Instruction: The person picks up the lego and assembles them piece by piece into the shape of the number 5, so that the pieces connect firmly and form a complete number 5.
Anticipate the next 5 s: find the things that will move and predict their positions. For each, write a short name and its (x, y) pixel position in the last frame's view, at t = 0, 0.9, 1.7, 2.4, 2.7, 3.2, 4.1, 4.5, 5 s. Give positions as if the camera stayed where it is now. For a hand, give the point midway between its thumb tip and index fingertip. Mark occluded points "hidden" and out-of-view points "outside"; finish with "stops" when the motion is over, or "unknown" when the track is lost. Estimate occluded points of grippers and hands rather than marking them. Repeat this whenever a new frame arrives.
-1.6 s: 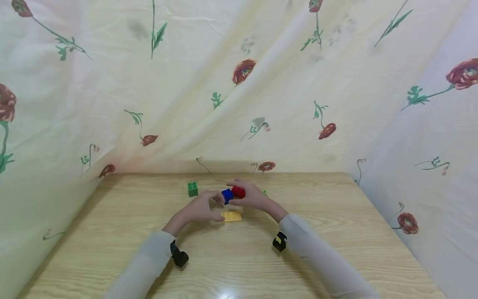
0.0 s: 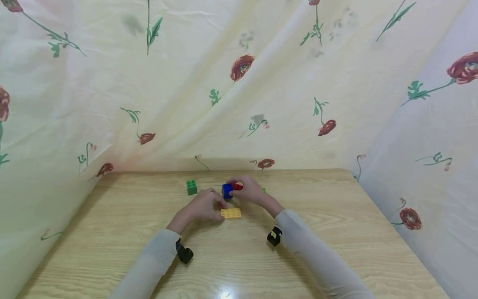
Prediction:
blue lego brick: (227, 192) (237, 196) (237, 205) stops
right hand: (236, 189) (247, 193) (244, 202) (244, 204) stops

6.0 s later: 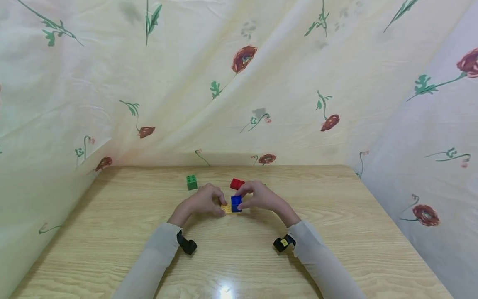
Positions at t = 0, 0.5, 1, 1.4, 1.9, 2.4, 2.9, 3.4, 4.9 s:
right hand: (244, 203) (244, 203) (245, 203) (244, 204) (244, 204) (244, 205) (244, 205) (244, 205) (264, 185)

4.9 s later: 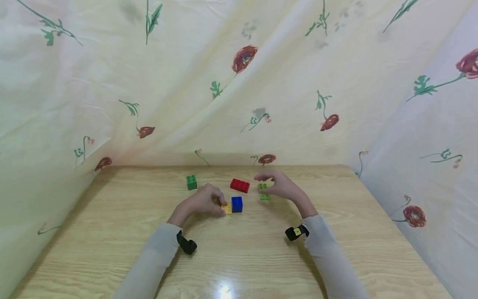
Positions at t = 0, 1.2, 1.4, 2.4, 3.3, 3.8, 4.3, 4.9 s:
lime green lego plate: (264, 192) (263, 195) (262, 197) (243, 188) (233, 194) (231, 195) stops
right hand: (264, 185) (276, 192) (276, 195) (257, 191) (248, 195) (246, 196) stops

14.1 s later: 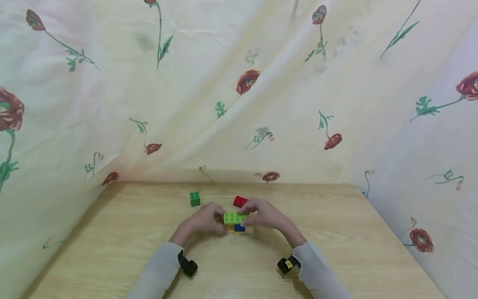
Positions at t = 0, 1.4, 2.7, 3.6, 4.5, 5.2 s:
dark green lego brick: (195, 199) (195, 199) (195, 199) (195, 199) (196, 198) (209, 193)
left hand: (236, 230) (228, 210) (200, 197) (201, 197) (203, 197) (217, 191)

